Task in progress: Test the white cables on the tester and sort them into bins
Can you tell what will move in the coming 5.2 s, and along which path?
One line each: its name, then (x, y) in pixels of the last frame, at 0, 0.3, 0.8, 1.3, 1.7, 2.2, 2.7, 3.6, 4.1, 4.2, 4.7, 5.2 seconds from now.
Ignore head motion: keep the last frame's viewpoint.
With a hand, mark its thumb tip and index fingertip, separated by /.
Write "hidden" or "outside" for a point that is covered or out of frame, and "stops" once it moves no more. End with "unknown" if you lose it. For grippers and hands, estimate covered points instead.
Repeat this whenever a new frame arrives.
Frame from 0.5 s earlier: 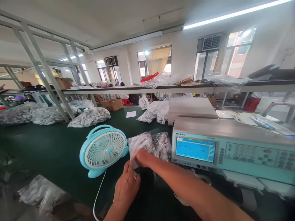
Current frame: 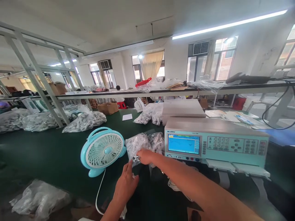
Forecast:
coiled white cable: hidden (143, 216) outside hidden outside outside outside outside outside outside outside hidden
left hand: (135, 174)/(132, 160) (137, 189)/(137, 180) outside outside outside outside outside outside outside outside outside outside
right hand: (140, 159)/(136, 157) (147, 193)/(145, 186) outside outside outside outside outside outside outside outside outside unknown

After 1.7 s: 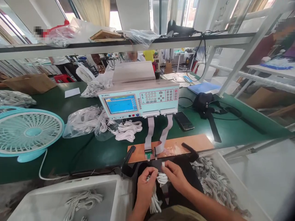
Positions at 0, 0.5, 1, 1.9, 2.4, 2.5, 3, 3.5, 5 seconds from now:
coiled white cable: (162, 179) (157, 174) (160, 175) (156, 172) (156, 170) (156, 170) (180, 178) hidden hidden
coiled white cable: (153, 198) (144, 200) (145, 195) (148, 189) (149, 174) (149, 175) (153, 196) (161, 202) (158, 174)
left hand: (157, 171)/(157, 174) (151, 173)/(153, 169) (153, 167)/(155, 170) (150, 164)/(152, 170) (148, 159)/(150, 168) (149, 159)/(149, 168) (152, 167)/(155, 173) (160, 166)/(163, 175) (154, 172)/(153, 166)
right hand: (163, 168)/(163, 174) (156, 164)/(156, 168) (155, 163)/(155, 168) (154, 162)/(154, 166) (153, 164)/(153, 166) (153, 165)/(154, 167) (175, 167)/(179, 172) (167, 211)/(159, 207) (156, 163)/(156, 169)

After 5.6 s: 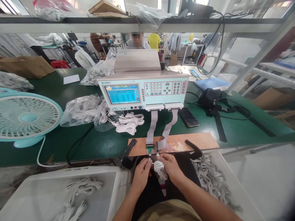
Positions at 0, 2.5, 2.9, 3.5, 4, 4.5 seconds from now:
coiled white cable: hidden hidden (150, 160) (164, 184) (178, 182) (165, 190)
coiled white cable: hidden hidden (146, 177) (158, 196) (154, 194) (151, 192)
right hand: (157, 157)/(156, 160) (157, 156)/(155, 158) (158, 156)/(156, 160) (198, 178)/(197, 172) (179, 182)/(175, 178) (169, 204)/(158, 179)

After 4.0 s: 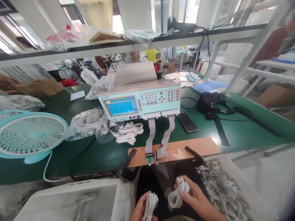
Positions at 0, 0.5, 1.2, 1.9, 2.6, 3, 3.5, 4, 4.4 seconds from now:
coiled white cable: (178, 193) (165, 203) (164, 207) (161, 190) (152, 183) (152, 183) (156, 186) (159, 178) (159, 179)
coiled white cable: (155, 207) (151, 205) (146, 200) (147, 191) (146, 185) (147, 186) (143, 185) (148, 182) (147, 184)
right hand: (180, 193)/(176, 189) (170, 219)/(158, 191) (173, 215)/(162, 192) (160, 176)/(161, 182) (155, 178)/(151, 162) (155, 178)/(149, 164) (154, 175)/(154, 180) (155, 165)/(158, 172) (155, 164)/(158, 171)

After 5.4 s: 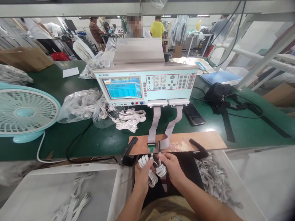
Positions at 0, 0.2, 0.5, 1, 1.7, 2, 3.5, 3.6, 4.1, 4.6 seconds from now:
coiled white cable: (161, 170) (161, 170) (161, 171) (161, 169) (177, 187) hidden hidden hidden hidden hidden
coiled white cable: (148, 170) (148, 170) (149, 170) (145, 163) (155, 186) (156, 192) (159, 172) (161, 172) (161, 171) (162, 169)
left hand: (153, 159)/(152, 164) (153, 158)/(151, 167) (154, 157)/(152, 166) (153, 156)/(152, 166) (162, 174)/(159, 175) (152, 172)/(160, 174) unknown
right hand: (159, 154)/(158, 160) (159, 154)/(159, 160) (159, 154)/(157, 160) (159, 157)/(156, 162) (174, 169)/(177, 177) (195, 182)/(195, 184) (160, 160)/(158, 164) (160, 161)/(159, 164) (160, 160)/(160, 165) (158, 158)/(159, 163)

